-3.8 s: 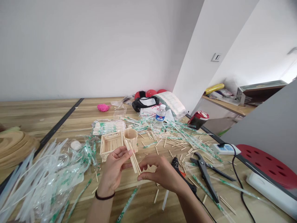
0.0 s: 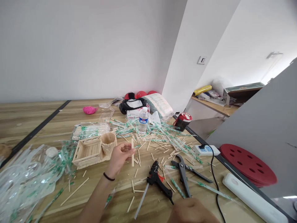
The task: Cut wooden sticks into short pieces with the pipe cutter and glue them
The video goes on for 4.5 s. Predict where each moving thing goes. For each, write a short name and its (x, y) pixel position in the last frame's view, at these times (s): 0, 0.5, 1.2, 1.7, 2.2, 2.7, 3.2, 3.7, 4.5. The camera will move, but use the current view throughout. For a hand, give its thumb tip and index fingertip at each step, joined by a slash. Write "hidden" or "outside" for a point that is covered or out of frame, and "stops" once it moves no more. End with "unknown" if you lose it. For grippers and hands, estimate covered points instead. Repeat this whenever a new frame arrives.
small bundle of wooden sticks: (133, 152) (129, 159) (118, 180) (115, 165) (116, 160) (116, 157) (124, 158) (122, 156) (103, 153)
short wooden stick: hidden hidden hidden hidden hidden (147, 147) (127, 155) (131, 155) (148, 157)
left hand: (135, 149)/(132, 147) (136, 159)/(139, 156) (122, 180)/(126, 179) (118, 163)/(122, 160) (119, 156)/(124, 154) (120, 154)/(124, 152) (129, 152)/(132, 153) (125, 151)/(129, 150) (105, 150)/(108, 146)

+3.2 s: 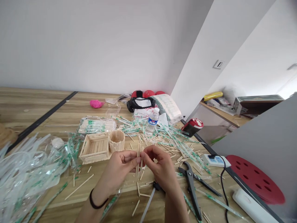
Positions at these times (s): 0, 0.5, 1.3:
small bundle of wooden sticks: (138, 161) (136, 158) (118, 154)
short wooden stick: (142, 159) (145, 159) (154, 159)
left hand: (144, 156)/(147, 157) (140, 154)/(143, 153) (121, 151)/(121, 147)
right hand: (142, 152)/(143, 158) (147, 150)/(148, 158) (156, 153)/(158, 151)

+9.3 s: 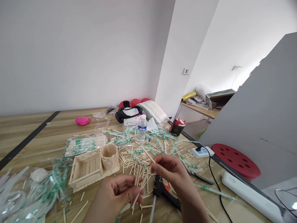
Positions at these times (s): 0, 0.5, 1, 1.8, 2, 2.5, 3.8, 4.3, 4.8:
small bundle of wooden sticks: (136, 186) (135, 183) (138, 180) (136, 181) (137, 183) (140, 185) (107, 155) (107, 157) (111, 158)
single wooden stick: (148, 155) (142, 174) hidden hidden hidden hidden hidden hidden hidden
left hand: (144, 185)/(144, 186) (142, 183)/(141, 190) (145, 178)/(146, 185) (142, 177)/(145, 183) (144, 178)/(144, 188) (147, 182)/(149, 185) (111, 153)/(109, 150) (108, 153)/(106, 149) (113, 155)/(112, 149)
right hand: (152, 165)/(151, 168) (154, 156)/(150, 151) (140, 169)/(139, 165) (139, 170)/(138, 168) (140, 169)/(137, 159) (139, 174)/(138, 164) (151, 155)/(143, 154) (149, 156)/(142, 156) (137, 164)/(134, 160)

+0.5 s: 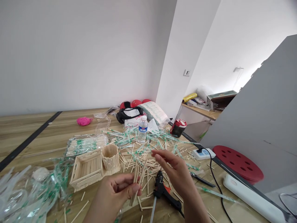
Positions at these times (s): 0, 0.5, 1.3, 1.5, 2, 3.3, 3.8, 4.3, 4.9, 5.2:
small bundle of wooden sticks: (135, 183) (138, 180) (136, 181) (137, 183) (141, 185) (108, 155) (108, 157) (112, 158) (127, 162) (129, 164)
left hand: (142, 183)/(141, 190) (145, 178)/(146, 185) (143, 177)/(145, 183) (144, 178)/(145, 188) (147, 182)/(149, 185) (112, 153)/(110, 150) (109, 153)/(107, 149) (114, 155)/(112, 149) (129, 159)/(128, 154) (132, 162)/(131, 156)
right hand: (155, 156)/(151, 152) (141, 169)/(140, 165) (140, 170)/(138, 168) (140, 169)/(137, 159) (140, 174)/(139, 164) (151, 156)/(144, 154) (150, 157)/(142, 156) (138, 165)/(134, 161) (131, 172)/(131, 181) (132, 174)/(131, 183)

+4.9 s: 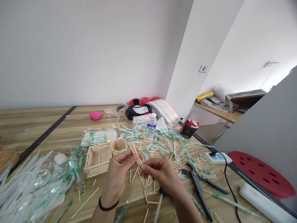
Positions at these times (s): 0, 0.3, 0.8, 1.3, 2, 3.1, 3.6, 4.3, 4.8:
small bundle of wooden sticks: (136, 155) (138, 158) (140, 158) (141, 160) (154, 176) (143, 160) (145, 166) outside outside
left hand: (139, 153)/(138, 148) (141, 157)/(140, 151) (143, 157)/(143, 151) (144, 157)/(144, 152) (160, 172)/(161, 174) (144, 156)/(143, 150) (146, 165)/(145, 158) outside outside/(134, 208)
right hand: (140, 165)/(140, 174) (141, 167)/(140, 176) (142, 169)/(141, 177) (145, 170)/(143, 180) (155, 160)/(152, 156) (155, 157)/(151, 156) (147, 178)/(149, 193) outside outside

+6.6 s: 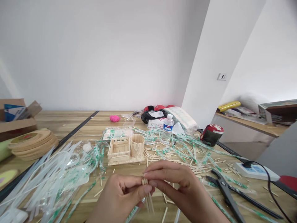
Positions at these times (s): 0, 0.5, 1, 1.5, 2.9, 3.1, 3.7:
small bundle of wooden sticks: (148, 195) (149, 203) (148, 204) (149, 202) (148, 178) (148, 179) (144, 175)
left hand: (152, 187)/(152, 203) (156, 186)/(156, 202) (157, 187)/(157, 201) (153, 182)/(157, 194) (154, 184)/(159, 190) (153, 183)/(159, 191) (149, 179)/(153, 183)
right hand: (151, 181)/(141, 178) (149, 182)/(142, 181) (148, 181)/(143, 182) (149, 177)/(142, 176) (146, 177)/(146, 174) (146, 178)/(147, 176) (200, 179)/(202, 168)

